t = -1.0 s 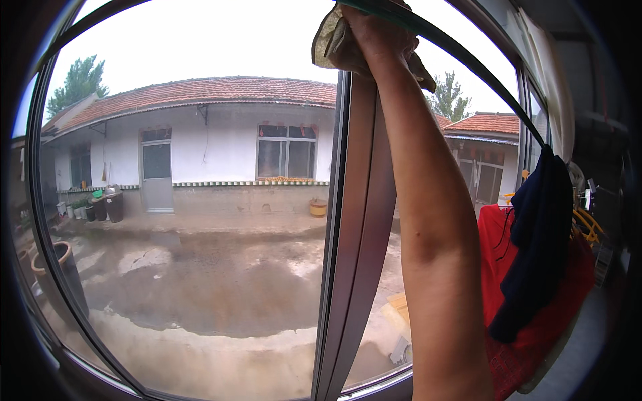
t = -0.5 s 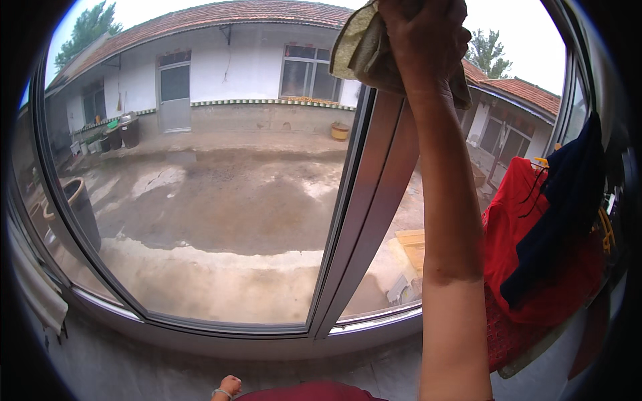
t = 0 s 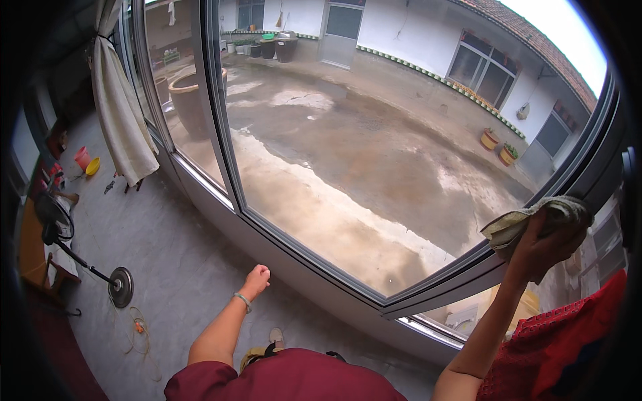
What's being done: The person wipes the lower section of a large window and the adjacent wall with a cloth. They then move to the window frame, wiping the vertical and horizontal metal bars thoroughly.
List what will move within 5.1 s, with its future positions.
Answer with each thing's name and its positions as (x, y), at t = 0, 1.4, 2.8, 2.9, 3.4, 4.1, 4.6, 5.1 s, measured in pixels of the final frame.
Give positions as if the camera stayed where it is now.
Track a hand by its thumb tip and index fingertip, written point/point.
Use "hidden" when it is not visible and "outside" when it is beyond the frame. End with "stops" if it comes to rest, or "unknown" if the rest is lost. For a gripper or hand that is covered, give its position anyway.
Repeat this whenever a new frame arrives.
olive-green cleaning cloth: (527, 223) (507, 259) (502, 270) (498, 271) (347, 138) (338, 46) outside hidden
metal-framed sliding window pane: (366, 140) (336, 120) (255, 43) (248, 36) (236, 20) (224, 28) (225, 27) (230, 12)
left hand: (267, 270)/(266, 270) (223, 117)/(208, 105) (342, 174)/(342, 136) (338, 173)/(333, 134) (330, 198)/(317, 162) (320, 202)/(302, 181) (316, 197)/(298, 181) (317, 202)/(294, 182)
right hand: (543, 205)/(584, 212) (514, 255)/(541, 263) (510, 277)/(528, 274) (497, 284)/(517, 280) (334, 145)/(347, 117) (321, 39)/(347, 1) outside unknown

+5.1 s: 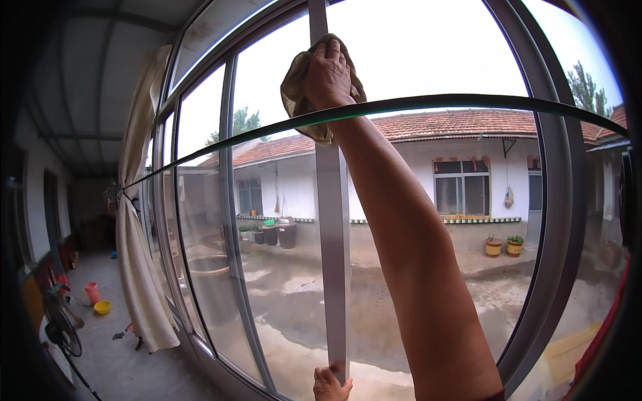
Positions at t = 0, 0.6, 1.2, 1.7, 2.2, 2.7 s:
olive-green cleaning cloth: (317, 88) (320, 140) (331, 319) (330, 330) (323, 235) (319, 114)
metal-framed sliding window pane: (246, 221) (253, 240) (249, 242) (246, 240) (255, 242) (257, 235)
right hand: (302, 68)/(326, 43) (315, 108)/(329, 85) (329, 318)/(337, 294) (330, 329)/(336, 308) (317, 219)/(326, 187) (302, 95)/(319, 64)

